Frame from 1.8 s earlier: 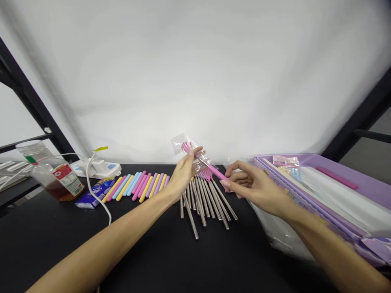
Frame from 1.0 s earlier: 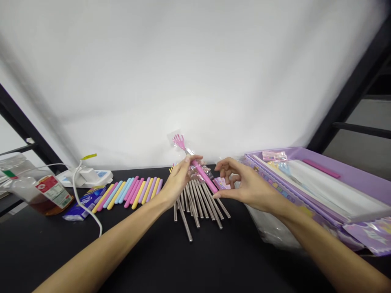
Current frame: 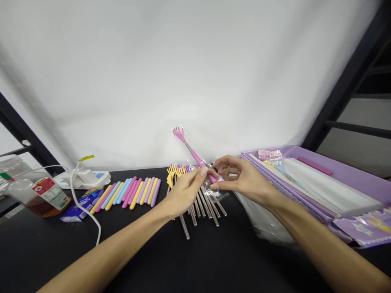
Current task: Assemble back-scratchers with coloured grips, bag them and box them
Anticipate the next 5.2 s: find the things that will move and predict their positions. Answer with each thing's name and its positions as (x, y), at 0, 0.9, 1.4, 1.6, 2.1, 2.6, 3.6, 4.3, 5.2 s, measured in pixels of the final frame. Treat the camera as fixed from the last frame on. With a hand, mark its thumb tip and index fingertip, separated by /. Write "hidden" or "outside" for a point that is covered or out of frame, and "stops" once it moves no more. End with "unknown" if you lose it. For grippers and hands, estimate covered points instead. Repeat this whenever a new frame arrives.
pink back-scratcher: (195, 156) (197, 161) (181, 161) (187, 164) (194, 164) (196, 175) (202, 196) (212, 214) (207, 238)
clear plastic sleeve bag: (197, 159) (197, 158) (185, 165) (190, 165) (189, 155) (196, 171) (208, 197) (219, 213) (212, 230)
left hand: (208, 170)/(221, 175) (187, 153)/(182, 148) (190, 158)/(191, 154) (197, 163)/(196, 159) (213, 188)/(204, 160) (177, 147)/(174, 140) (184, 157)/(174, 143) (196, 165)/(187, 162) (209, 186)/(207, 163)
right hand: (211, 188)/(213, 168) (212, 195)/(201, 173) (213, 199)/(203, 183) (209, 185)/(210, 185) (209, 184)/(209, 171) (210, 188)/(216, 190) (213, 209)/(207, 192) (204, 193)/(213, 198) (218, 169)/(213, 162)

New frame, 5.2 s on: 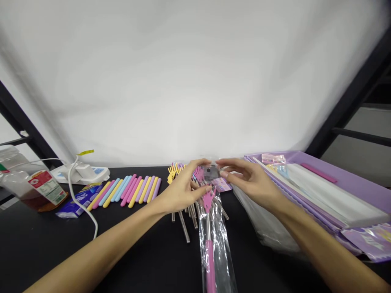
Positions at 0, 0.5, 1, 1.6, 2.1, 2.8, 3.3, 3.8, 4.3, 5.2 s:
clear plastic sleeve bag: (215, 234) (211, 236) (211, 236) (211, 236) (211, 236) (212, 238) (212, 240) (208, 241) (209, 242) (212, 241)
small pink-purple label card: (222, 184) (222, 184) (222, 184) (222, 184) (222, 184) (226, 167) (216, 170) (214, 176) (214, 176) (213, 179)
left hand: (213, 188)/(211, 164) (209, 186)/(207, 159) (208, 186)/(206, 160) (208, 188)/(206, 160) (208, 188)/(206, 161) (210, 192)/(209, 163) (216, 199)/(209, 160) (216, 196)/(206, 155) stops
right hand: (223, 171)/(218, 163) (226, 190)/(213, 176) (223, 189)/(212, 175) (222, 189)/(212, 170) (220, 189)/(211, 169) (224, 171)/(227, 154) (222, 169)/(224, 167) (218, 175)/(218, 166) (218, 172)/(216, 169) (213, 174)/(215, 173)

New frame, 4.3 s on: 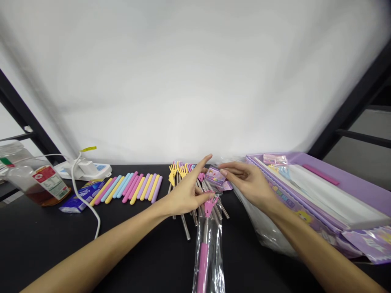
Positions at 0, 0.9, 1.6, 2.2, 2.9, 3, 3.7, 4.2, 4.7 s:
pink back-scratcher: (204, 246) (207, 245) (208, 241) (213, 233) (272, 159) (292, 164) (297, 186) hidden hidden
clear plastic sleeve bag: (210, 240) (212, 239) (214, 237) (219, 232) (270, 157) (290, 161) (300, 185) hidden hidden
small pink-purple label card: (216, 175) (214, 178) (213, 175) (208, 166) (246, 122) (264, 123) hidden hidden hidden
yellow-claw metal back-scratcher: (183, 218) (183, 218) (183, 218) (183, 218) (183, 218) (183, 218) (183, 218) (183, 218) (178, 209)
left hand: (219, 195)/(210, 155) (218, 195)/(210, 154) (215, 190)/(203, 150) (213, 178)/(203, 152) (247, 139)/(227, 124) (264, 151)/(252, 135) (273, 179)/(274, 176) (172, 173)/(175, 179) (150, 181)/(155, 180)
right hand: (219, 171)/(217, 168) (215, 173)/(217, 172) (219, 172)/(216, 173) (220, 169)/(226, 164) (273, 162)/(270, 156) (287, 162)/(283, 155) (279, 163)/(275, 164) (198, 161)/(198, 157) (179, 195)/(179, 187)

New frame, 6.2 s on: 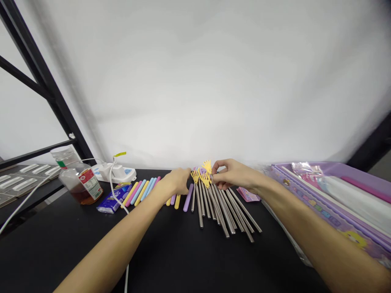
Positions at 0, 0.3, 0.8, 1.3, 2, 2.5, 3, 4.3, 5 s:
yellow-claw metal back-scratcher: (220, 197) (220, 197) (220, 197) (221, 196) (220, 166) (230, 153) (239, 153) (252, 170) (237, 170)
yellow grip: (178, 198) (178, 197) (182, 197) (193, 196) (194, 196) (196, 196) (196, 188) (212, 173) (173, 169)
left hand: (185, 191)/(189, 179) (185, 190)/(189, 179) (184, 190)/(189, 183) (194, 188)/(198, 184) (198, 198)/(199, 197) (207, 191)/(203, 196) (214, 183)/(205, 191) (230, 174)/(219, 185) (194, 178)/(189, 176)
right hand: (213, 183)/(213, 177) (213, 182)/(214, 176) (213, 181)/(214, 176) (213, 180)/(215, 176) (224, 149)/(224, 154) (232, 139)/(234, 145) (243, 144)/(241, 146) (247, 176)/(270, 178) (246, 179)/(256, 186)

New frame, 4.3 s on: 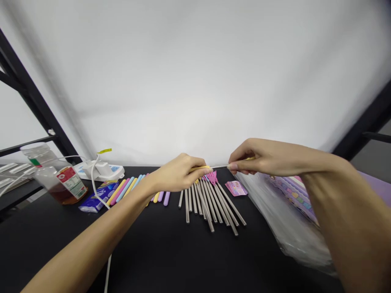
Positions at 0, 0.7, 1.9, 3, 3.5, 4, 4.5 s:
yellow-claw metal back-scratcher: (235, 164) (222, 166) (222, 168) (220, 163) (218, 166) (221, 162) (222, 165)
yellow grip: (197, 168) (158, 166) (170, 168) (122, 165) (115, 171) (132, 156) (137, 163)
left hand: (213, 169)/(204, 181) (179, 174)/(175, 173) (196, 171)/(193, 176) (182, 171)/(173, 177) (208, 168)/(207, 173) (197, 165)/(194, 167) (196, 166)/(197, 164)
right hand: (231, 171)/(253, 172) (230, 174)/(240, 181) (216, 176)/(224, 182) (248, 168)/(249, 174) (248, 171)/(249, 177) (241, 171)/(244, 175) (220, 174)/(238, 167)

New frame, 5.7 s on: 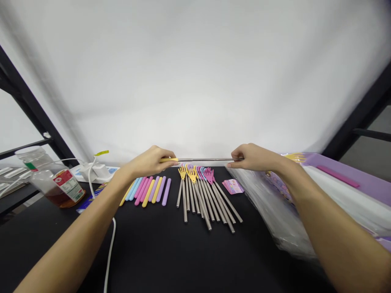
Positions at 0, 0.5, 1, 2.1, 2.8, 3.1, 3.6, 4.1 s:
yellow-claw metal back-scratcher: (235, 159) (236, 171) (232, 170) (211, 171) (215, 171) (217, 166) (219, 157) (224, 160)
yellow grip: (165, 160) (182, 167) (182, 167) (179, 171) (162, 168) (158, 169) (151, 169) (144, 170)
left hand: (179, 162)/(174, 167) (195, 170)/(188, 175) (192, 170)/(187, 173) (197, 175)/(185, 183) (181, 173)/(181, 170) (188, 170)/(189, 171) (183, 164)/(187, 162) (199, 165)/(199, 161)
right hand: (227, 168)/(243, 164) (201, 179)/(211, 175) (204, 182)/(210, 175) (207, 180)/(211, 173) (226, 176)/(222, 179) (232, 169)/(228, 174) (225, 156)/(252, 155) (235, 159)/(262, 155)

